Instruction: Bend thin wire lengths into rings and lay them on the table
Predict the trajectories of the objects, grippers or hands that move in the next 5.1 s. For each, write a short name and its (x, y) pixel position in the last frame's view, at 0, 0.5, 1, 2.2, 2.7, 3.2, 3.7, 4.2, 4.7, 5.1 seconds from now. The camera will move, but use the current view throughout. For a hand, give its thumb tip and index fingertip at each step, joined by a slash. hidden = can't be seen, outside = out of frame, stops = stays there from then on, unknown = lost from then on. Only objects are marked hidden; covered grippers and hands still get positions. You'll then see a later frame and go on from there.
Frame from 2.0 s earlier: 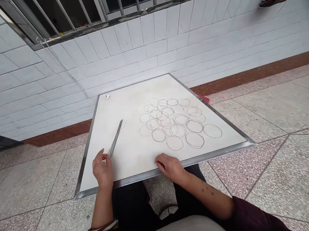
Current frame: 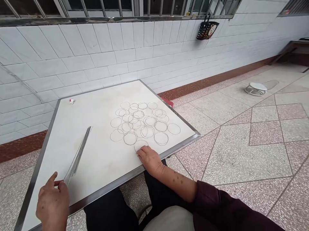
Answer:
thin wire ring: (141, 147) (141, 147) (141, 147) (141, 147) (140, 145) (140, 145) (137, 147) (131, 152) (130, 152) (133, 149)
straight thin wire: (76, 155) (75, 153) (80, 152) (84, 147) hidden hidden hidden hidden hidden hidden
left hand: (61, 179)/(59, 172) (63, 176)/(54, 167) (70, 174)/(63, 169) (86, 166)/(82, 160) (125, 161)/(123, 152) (133, 157)/(128, 150) (134, 154)/(128, 149) (128, 156)/(122, 150) (126, 157)/(122, 151) (129, 158)/(122, 151)
right hand: (139, 155)/(137, 157) (135, 163)/(133, 163) (135, 164)/(132, 164) (145, 152)/(143, 152) (141, 153)/(142, 154) (141, 153)/(142, 154) (135, 156)/(137, 156) (137, 161)/(136, 160) (135, 161)/(135, 161) (134, 161)/(133, 162)

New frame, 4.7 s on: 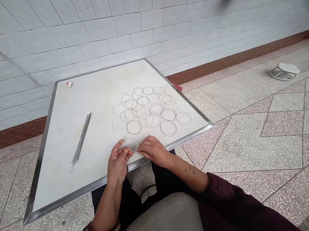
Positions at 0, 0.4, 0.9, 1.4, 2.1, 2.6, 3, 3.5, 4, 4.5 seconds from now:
thin wire ring: (132, 146) (137, 142) (135, 143) (134, 143) (136, 142) (140, 144) (143, 147) (144, 152) (144, 154) (144, 155)
left hand: (128, 148)/(124, 141) (132, 149)/(124, 141) (132, 149)/(126, 142) (131, 149)/(126, 142) (132, 148)/(129, 142) (132, 151)/(131, 144) (135, 153)/(135, 147) (135, 150)/(139, 148) (136, 153)/(140, 150) (137, 151)/(142, 151)
right hand: (139, 152)/(138, 152) (137, 152)/(136, 153) (137, 152)/(135, 153) (136, 151)/(134, 151) (137, 151)/(136, 152) (146, 140)/(145, 132) (146, 141)/(143, 139) (144, 144)/(141, 143) (144, 146)/(141, 145) (144, 146)/(141, 146)

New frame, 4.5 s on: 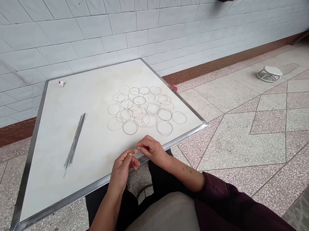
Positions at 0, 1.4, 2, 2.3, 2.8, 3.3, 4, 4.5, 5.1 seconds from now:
thin wire ring: (141, 156) (139, 162) (143, 164) (141, 162) (132, 155) (126, 150) (126, 150) (133, 149) (141, 142)
left hand: (133, 152)/(138, 152) (130, 161)/(130, 162) (134, 163)/(134, 164) (132, 163)/(132, 166) (124, 160)/(122, 162) (119, 156)/(116, 161) (119, 155)/(115, 158) (127, 151)/(125, 153) (134, 140)/(136, 144)
right hand: (140, 147)/(137, 147) (136, 150)/(131, 149) (138, 156)/(133, 160) (137, 154)/(131, 154) (138, 148)/(136, 144) (135, 162)/(134, 152) (135, 153)/(136, 152) (138, 148)/(137, 144) (148, 141)/(146, 135)

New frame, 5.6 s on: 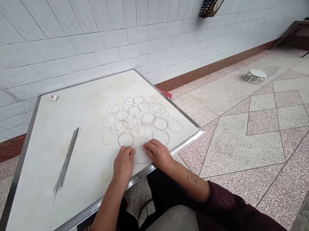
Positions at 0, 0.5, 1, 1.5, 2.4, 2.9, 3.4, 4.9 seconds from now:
thin wire ring: (141, 155) (142, 153) (142, 150) (142, 150) (142, 151) (143, 154) (142, 156) (143, 163)
left hand: (134, 150)/(136, 157) (134, 148)/(136, 144) (136, 143)/(137, 138) (136, 158)/(132, 149) (135, 159)/(132, 146) (134, 153)/(132, 142) (134, 153)/(135, 151) (136, 162)/(137, 163)
right hand: (146, 149)/(144, 148) (148, 147)/(146, 146) (147, 146)/(147, 145) (146, 146)/(147, 143) (146, 145)/(143, 144) (143, 144)/(139, 145) (142, 147)/(138, 147) (135, 159)/(133, 159)

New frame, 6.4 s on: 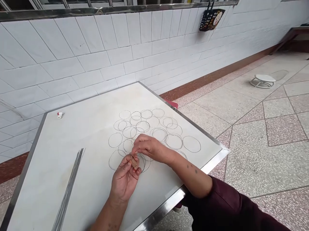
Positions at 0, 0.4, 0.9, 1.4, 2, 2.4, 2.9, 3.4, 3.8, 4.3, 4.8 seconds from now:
thin wire ring: (142, 160) (142, 160) (139, 160) (137, 158) (126, 152) stops
left hand: (133, 161)/(130, 162) (133, 163)/(130, 164) (131, 162)/(128, 163) (129, 163)/(126, 164) (120, 158)/(119, 159) stops
right hand: (135, 151)/(132, 155) (135, 152)/(133, 156) (134, 151)/(131, 153) (134, 152)/(131, 153) (133, 161)/(132, 153) (129, 161)/(128, 159) (129, 160)/(130, 159) (128, 161)/(128, 162) (129, 160)/(130, 158) (127, 162)/(131, 162) (129, 159)/(132, 158)

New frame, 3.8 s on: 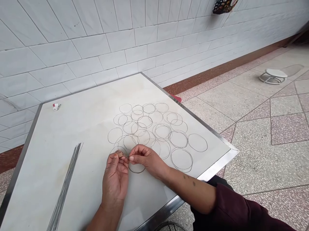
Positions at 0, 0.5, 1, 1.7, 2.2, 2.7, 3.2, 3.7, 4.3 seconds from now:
thin wire ring: (127, 148) (126, 149) (127, 149) (127, 148) (128, 151) (131, 152) (141, 161) (142, 163) (136, 160)
left hand: (119, 155)/(117, 158) (119, 154)/(117, 158) (119, 154)/(117, 158) (120, 154)/(118, 158) (121, 154)/(119, 157) (124, 155)/(123, 156) (133, 158)/(135, 162) (137, 161)/(137, 168) (133, 157)/(130, 150)
right hand: (129, 159)/(131, 157) (128, 162)/(131, 160) (130, 159)/(133, 157) (134, 150)/(133, 153) (135, 152)/(129, 148) (141, 148)/(134, 144) (137, 152)/(133, 153) (137, 160)/(135, 162) (138, 157)/(138, 158)

